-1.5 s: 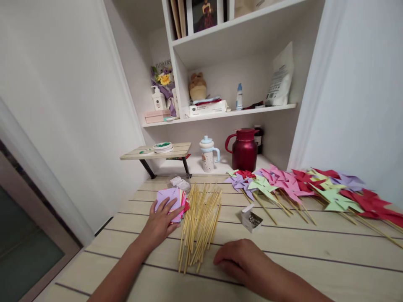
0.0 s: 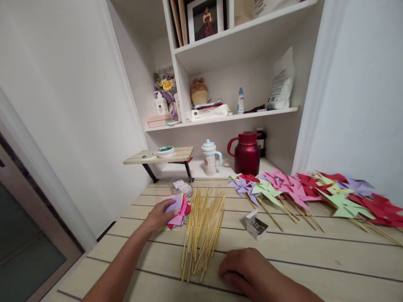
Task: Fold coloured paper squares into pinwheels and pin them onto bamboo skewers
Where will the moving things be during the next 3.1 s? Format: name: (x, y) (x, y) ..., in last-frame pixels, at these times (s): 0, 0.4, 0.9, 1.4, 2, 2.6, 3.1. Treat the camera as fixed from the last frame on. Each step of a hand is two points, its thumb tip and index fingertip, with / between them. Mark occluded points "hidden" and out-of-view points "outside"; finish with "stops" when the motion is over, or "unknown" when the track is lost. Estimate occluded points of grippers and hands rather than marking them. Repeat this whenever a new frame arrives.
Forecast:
lavender paper square: (173, 203) (173, 202) (173, 202) (173, 202) (174, 175) (276, 203) (274, 207)
left hand: (178, 211)/(176, 202) (178, 211)/(177, 204) (177, 209)/(176, 204) (176, 205)/(175, 204) (166, 175)/(166, 173) (284, 240)/(295, 234) (240, 206)/(244, 203)
right hand: (228, 276)/(222, 289) (229, 279)/(221, 288) (229, 280)/(221, 288) (229, 279)/(220, 287) (227, 241)/(219, 243) (279, 201)/(272, 196) (274, 198)/(269, 196)

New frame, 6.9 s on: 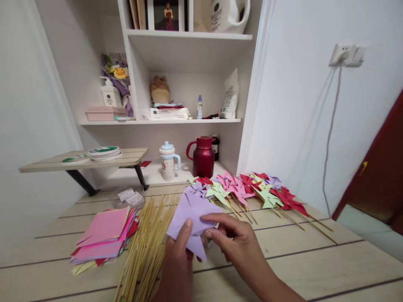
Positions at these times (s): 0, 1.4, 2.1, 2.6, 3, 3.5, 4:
lavender paper square: (194, 220) (197, 220) (216, 231) (222, 209) (216, 215) (210, 225) (202, 226)
left hand: (195, 218)/(197, 221) (201, 220)/(203, 230) (217, 239)/(222, 242) (186, 212)/(182, 207) (220, 240)/(208, 221) (216, 228)/(211, 226) (205, 223)/(207, 223)
right hand: (206, 231)/(202, 221) (212, 222)/(215, 211) (216, 230)/(220, 231) (226, 204)/(221, 201) (221, 213)/(219, 208) (215, 222)/(211, 215) (225, 209)/(218, 206)

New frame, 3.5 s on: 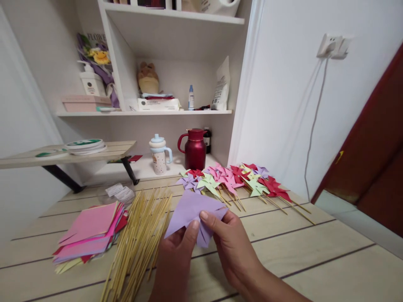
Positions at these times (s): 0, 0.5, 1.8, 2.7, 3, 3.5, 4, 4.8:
lavender paper square: (196, 216) (189, 217) (180, 208) (182, 211) stops
left hand: (203, 218)/(198, 217) (192, 214)/(195, 214) (185, 209)/(176, 199) (183, 211)/(188, 205) (186, 211)/(190, 206) (189, 214)/(186, 211) (188, 214)/(188, 215) (184, 214)/(186, 211)
right hand: (201, 212)/(199, 206) (212, 200)/(206, 197) (196, 218)/(196, 223) (197, 221)/(194, 221) (196, 216)/(199, 224) stops

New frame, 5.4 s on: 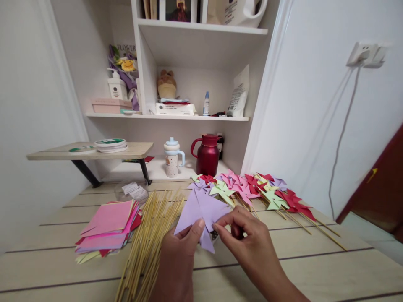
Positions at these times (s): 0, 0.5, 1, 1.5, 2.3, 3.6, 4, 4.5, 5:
lavender paper square: (202, 215) (203, 216) (208, 220) (218, 225) (221, 213) (219, 221) (212, 221) (189, 204) (200, 213)
left hand: (204, 219)/(204, 217) (206, 221)/(204, 217) (209, 224)/(206, 224) (212, 230)/(215, 230) (219, 221)/(210, 212) (213, 222)/(214, 221) (215, 221)/(211, 223) (185, 202)/(191, 199) (199, 208)/(206, 207)
right hand: (218, 223)/(220, 233) (218, 224)/(220, 233) (223, 216)/(228, 189) (217, 229)/(220, 234) (221, 216)/(215, 209) (220, 223)/(212, 211) (217, 222)/(209, 213) (218, 229)/(208, 210) (216, 228)/(210, 227)

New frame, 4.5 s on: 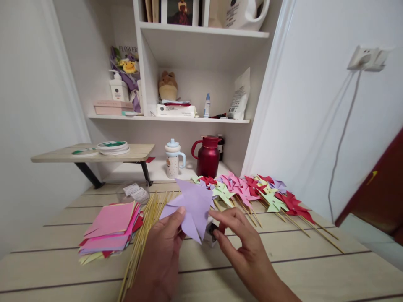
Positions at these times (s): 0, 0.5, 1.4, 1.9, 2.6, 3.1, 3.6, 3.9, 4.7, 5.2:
lavender paper square: (191, 208) (202, 217) (208, 221) (210, 222) (213, 222) (218, 227) (219, 229) (221, 225) (222, 223) (219, 227)
left hand: (187, 206)/(193, 203) (201, 213)/(208, 211) (208, 221)/(208, 222) (208, 222)/(208, 222) (209, 223)/(208, 224) (213, 228)/(211, 231) (215, 230)/(213, 236) (215, 225)/(210, 225) (224, 228)/(219, 224) (217, 227)/(220, 229)
right hand: (219, 233)/(210, 214) (218, 232)/(212, 231) (217, 231)/(221, 243) (217, 229)/(225, 240) (229, 218)/(230, 203) (215, 240)/(212, 216) (218, 233)/(217, 229) (220, 229)/(218, 222) (220, 229)/(216, 220) (217, 233)/(212, 223)

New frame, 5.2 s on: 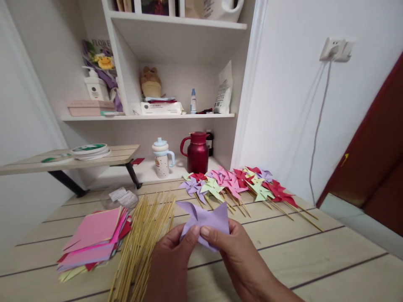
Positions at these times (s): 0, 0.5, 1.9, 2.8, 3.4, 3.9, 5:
lavender paper square: (204, 224) (186, 217) (194, 221) (198, 223) (201, 224) (201, 223) (204, 225)
left hand: (201, 225)/(205, 227) (178, 213)/(182, 216) (191, 221)/(192, 222) (193, 221)/(194, 219) (197, 223)/(197, 221) (198, 223)/(197, 222) (201, 225)/(202, 224)
right hand: (201, 231)/(198, 221) (219, 210)/(220, 192) (203, 225)/(208, 234) (206, 225)/(206, 233) (207, 221)/(212, 230) stops

